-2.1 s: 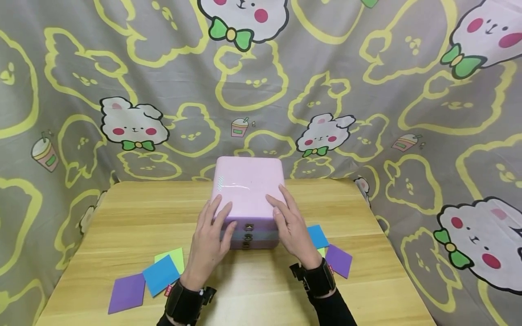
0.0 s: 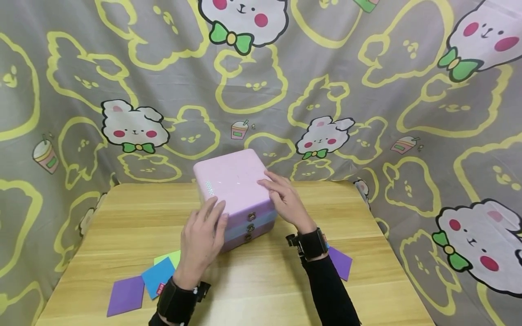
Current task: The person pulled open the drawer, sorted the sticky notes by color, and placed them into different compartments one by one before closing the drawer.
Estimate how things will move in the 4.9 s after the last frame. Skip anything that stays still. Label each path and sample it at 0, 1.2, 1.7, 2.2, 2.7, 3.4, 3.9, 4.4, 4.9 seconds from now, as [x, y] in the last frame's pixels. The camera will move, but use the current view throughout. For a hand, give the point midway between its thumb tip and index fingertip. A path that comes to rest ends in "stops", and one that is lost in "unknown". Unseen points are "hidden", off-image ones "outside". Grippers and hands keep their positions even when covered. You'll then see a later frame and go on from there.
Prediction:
purple plastic drawer: [251, 216] [251, 216] [250, 214] [250, 215] [250, 216] [252, 219] [254, 223] [254, 228] [256, 230]
left hand: [224, 209] [215, 193] stops
right hand: [265, 186] [257, 228] [251, 232] [251, 231] [251, 232] [255, 240] [258, 249] [261, 256] [262, 260]

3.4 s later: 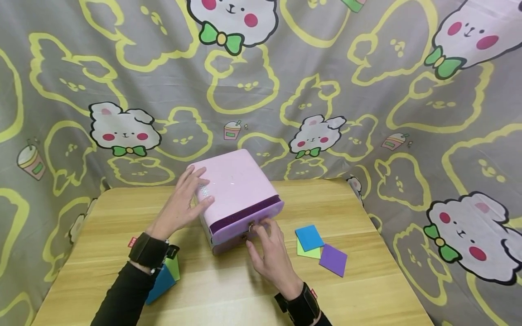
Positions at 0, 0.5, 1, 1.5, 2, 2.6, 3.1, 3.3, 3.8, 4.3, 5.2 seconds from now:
purple plastic drawer: [247, 219] [249, 224] [249, 228] stops
right hand: [250, 240] [253, 249] [257, 256] [258, 260] [258, 261] [260, 260] [272, 257] [287, 250] [318, 232] [318, 235] [312, 239]

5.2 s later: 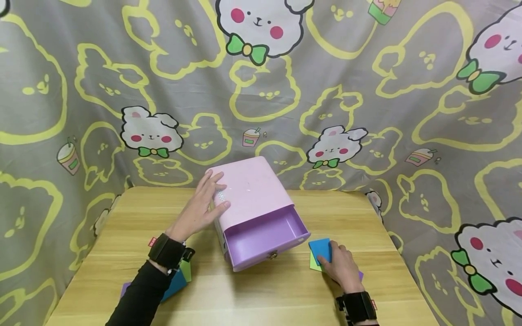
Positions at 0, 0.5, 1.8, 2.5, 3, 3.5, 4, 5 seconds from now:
blue sticky note pad: [321, 251] [324, 251] [332, 233] [331, 216] [321, 211] [303, 217] [289, 222] [271, 233]
right hand: [327, 251] [329, 253] [344, 231] [346, 211] [334, 207] [315, 210] [297, 214] [274, 228]

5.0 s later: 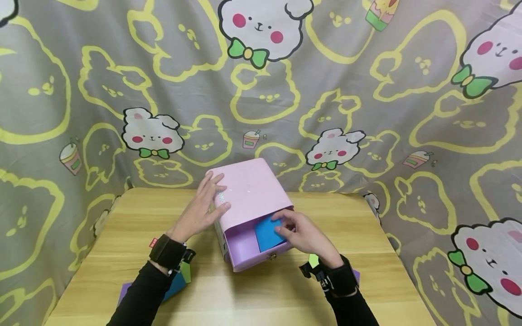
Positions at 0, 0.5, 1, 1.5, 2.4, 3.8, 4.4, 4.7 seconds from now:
right hand: [274, 228] [272, 230] [267, 233] [269, 238] [271, 230] [281, 197] [277, 191] [277, 190]

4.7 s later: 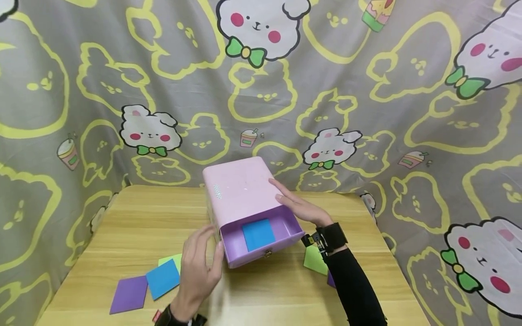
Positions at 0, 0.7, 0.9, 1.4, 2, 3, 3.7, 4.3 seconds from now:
blue sticky note pad: [163, 279] [163, 279] [176, 274] [177, 274] [179, 274] [178, 277] [182, 265] [184, 253]
left hand: [218, 238] [182, 269] [173, 270] [174, 274] [176, 274] [175, 272] [179, 259] [181, 250]

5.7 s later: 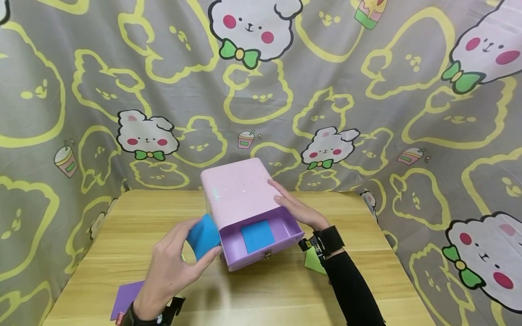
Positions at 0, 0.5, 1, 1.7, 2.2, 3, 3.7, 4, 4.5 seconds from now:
blue sticky note pad: [203, 237] [218, 234] [234, 234] [244, 236] [249, 234] [255, 234] [257, 236] stops
left hand: [209, 239] [224, 234] [241, 235] [252, 237] [256, 234] [262, 236] stops

